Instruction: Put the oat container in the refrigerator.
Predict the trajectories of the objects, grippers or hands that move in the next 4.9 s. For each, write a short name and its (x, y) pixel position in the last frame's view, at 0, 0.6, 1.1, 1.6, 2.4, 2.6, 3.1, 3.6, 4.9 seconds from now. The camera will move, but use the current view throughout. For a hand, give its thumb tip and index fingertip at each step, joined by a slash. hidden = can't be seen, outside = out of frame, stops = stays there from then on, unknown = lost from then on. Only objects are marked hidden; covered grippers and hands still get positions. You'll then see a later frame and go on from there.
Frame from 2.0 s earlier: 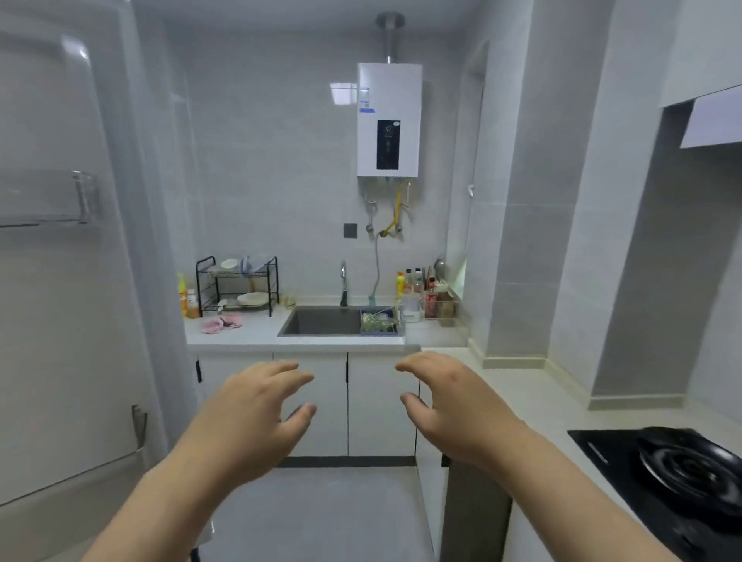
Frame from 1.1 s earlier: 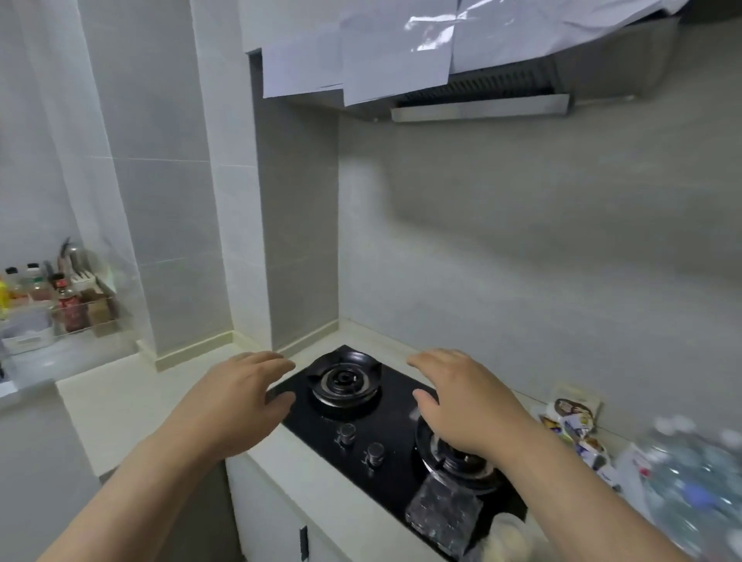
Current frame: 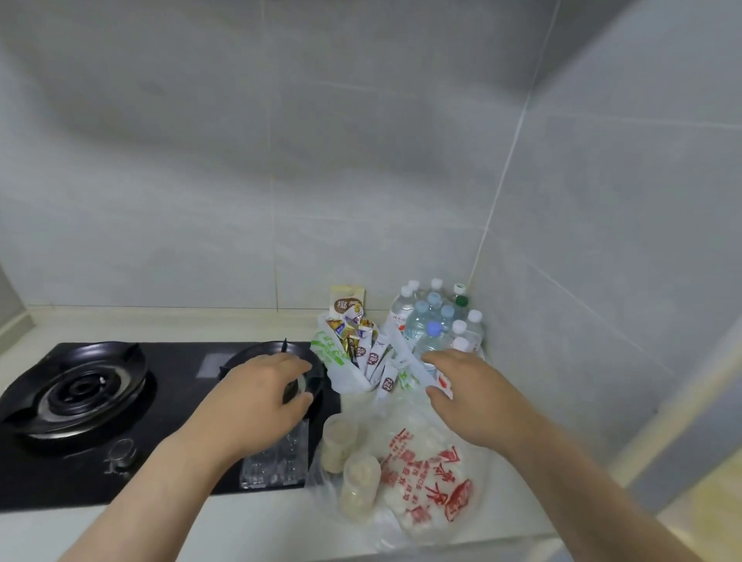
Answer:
clear lidded jar of oats: (339, 442) (339, 442) (339, 442) (339, 442) (341, 439) (341, 440) (341, 385) (330, 336) hidden
clear lidded jar of oats: (359, 484) (359, 484) (359, 484) (359, 484) (362, 484) (363, 483) (393, 401) (382, 329) hidden
left hand: (311, 384)/(316, 352) (350, 381)/(345, 357) (337, 407)/(328, 392) (312, 425)/(313, 402) (349, 447)/(342, 419) (347, 448)/(339, 422) (350, 391)/(339, 365) (340, 329)/(325, 313) unknown
right hand: (427, 380)/(419, 346) (435, 363)/(425, 342) (403, 387)/(390, 368) (384, 424)/(376, 398) (361, 494)/(344, 448) (365, 487)/(346, 449) (391, 396)/(391, 358) (385, 317)/(376, 300) unknown

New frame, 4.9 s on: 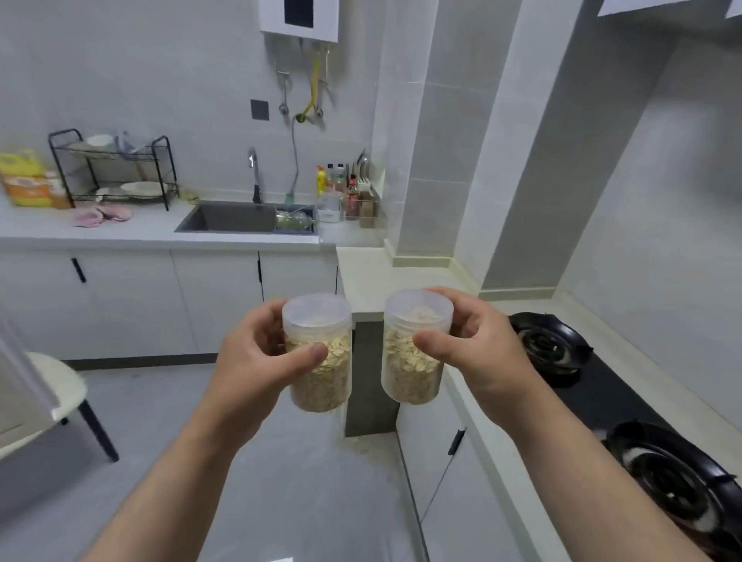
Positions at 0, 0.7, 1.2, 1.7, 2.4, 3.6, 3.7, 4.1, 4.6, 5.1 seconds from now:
clear lidded jar of oats: (319, 352) (2, 383) outside hidden hidden hidden hidden hidden hidden hidden
clear lidded jar of oats: (414, 346) (157, 328) (27, 319) outside hidden hidden hidden hidden hidden hidden
left hand: (325, 357)/(316, 307) outside outside unknown
right hand: (413, 343)/(412, 300) (146, 321)/(136, 279) (16, 299)/outside unknown

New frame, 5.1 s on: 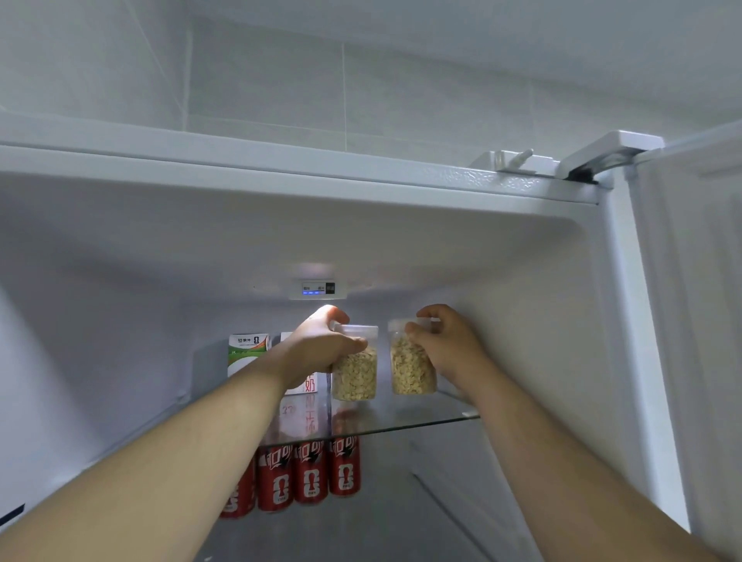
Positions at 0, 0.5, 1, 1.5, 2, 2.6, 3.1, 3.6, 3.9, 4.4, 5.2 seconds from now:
clear lidded jar of oats: (355, 363) (357, 366) (356, 368) (350, 367) (349, 367) (349, 367) (349, 368) (376, 367) (392, 365) (403, 365) (413, 363)
clear lidded jar of oats: (413, 357) (405, 363) (403, 365) (396, 362) (392, 360) stops
left hand: (364, 345)/(353, 325) (362, 347)/(350, 330) (360, 350)/(350, 333) (353, 349)/(344, 336) (353, 353)/(342, 337) (353, 353)/(342, 338) (343, 367)/(333, 341) (372, 368)/(359, 362) (387, 367)/(373, 349) (397, 363)/(394, 328) (412, 363)/(404, 328)
right hand: (407, 325)/(414, 315) (396, 332)/(406, 325) (396, 350)/(400, 330) (397, 357)/(393, 334) (388, 353)/(387, 331) (394, 349)/(391, 318) (373, 345)/(377, 324) (382, 361)/(388, 340) (422, 351)/(420, 327) (395, 418)/(409, 395) (397, 426)/(410, 405)

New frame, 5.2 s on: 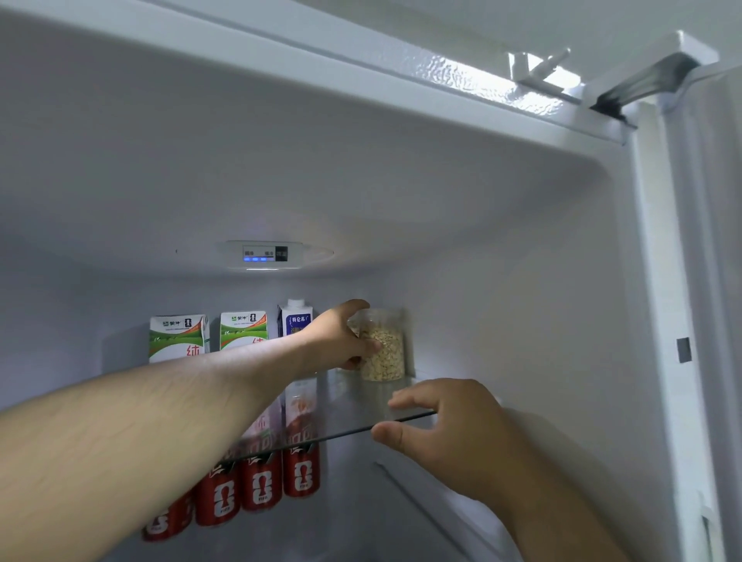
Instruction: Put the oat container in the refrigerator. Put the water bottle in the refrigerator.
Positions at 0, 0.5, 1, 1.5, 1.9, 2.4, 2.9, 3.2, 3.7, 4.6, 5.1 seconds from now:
left hand: (381, 345)/(370, 306) (385, 345)/(366, 300) (350, 351)/(341, 353) (306, 405)/(295, 415) (264, 453)/(262, 432) outside unknown
right hand: (369, 425)/(383, 396) (372, 422)/(383, 392) (370, 424)/(385, 396) (375, 427)/(387, 403) (386, 433)/(387, 409) outside/(448, 523) unknown

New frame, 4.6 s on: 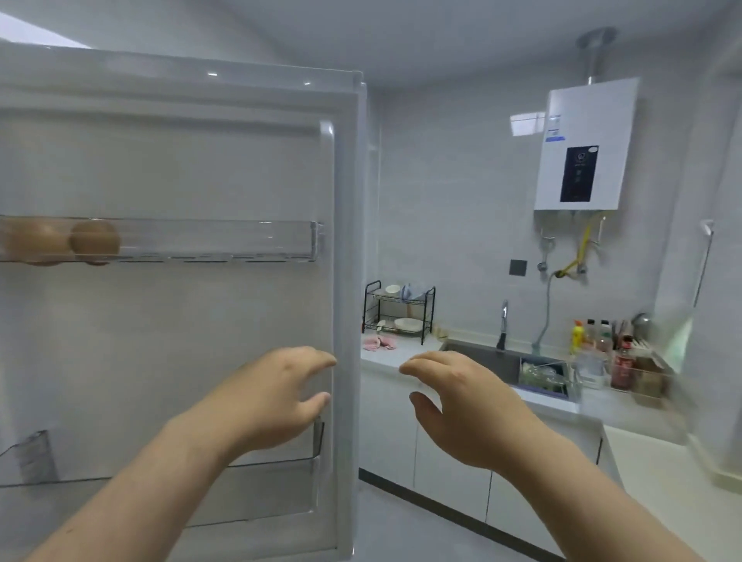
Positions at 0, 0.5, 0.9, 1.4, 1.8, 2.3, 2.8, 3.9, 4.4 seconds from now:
left hand: (333, 383)/(343, 345) (546, 419)/(548, 381) (699, 454)/(704, 416) outside outside unknown
right hand: (410, 387)/(390, 357) (679, 444)/(643, 402) outside outside unknown

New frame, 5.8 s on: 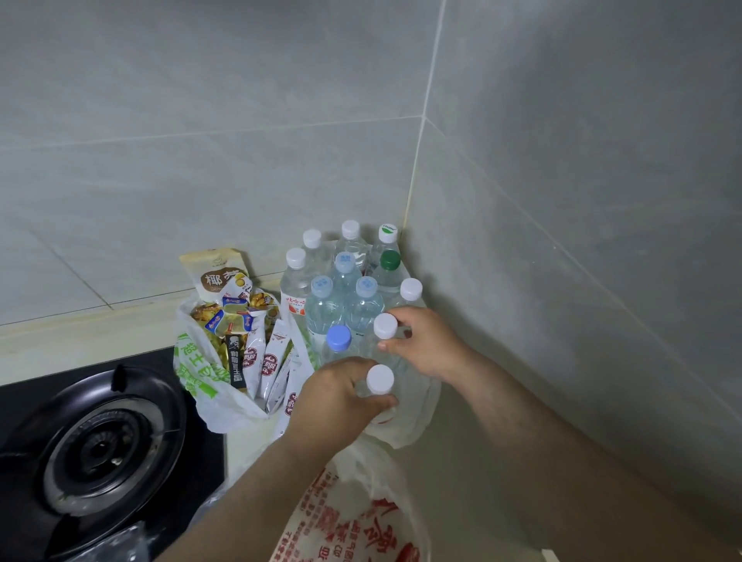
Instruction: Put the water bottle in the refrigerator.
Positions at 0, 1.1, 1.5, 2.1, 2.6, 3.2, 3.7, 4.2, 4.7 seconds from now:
water bottle with white cap and red-white label: (377, 400) (364, 428) (434, 555) hidden hidden hidden hidden hidden hidden
water bottle with white cap and red-white label: (384, 345) (469, 434) outside hidden hidden hidden hidden hidden hidden
left hand: (394, 397)/(387, 374) (406, 371)/(405, 334) (494, 462)/(508, 429) unknown
right hand: (376, 344)/(383, 336) (488, 370)/(482, 335) (626, 556)/(655, 500) unknown

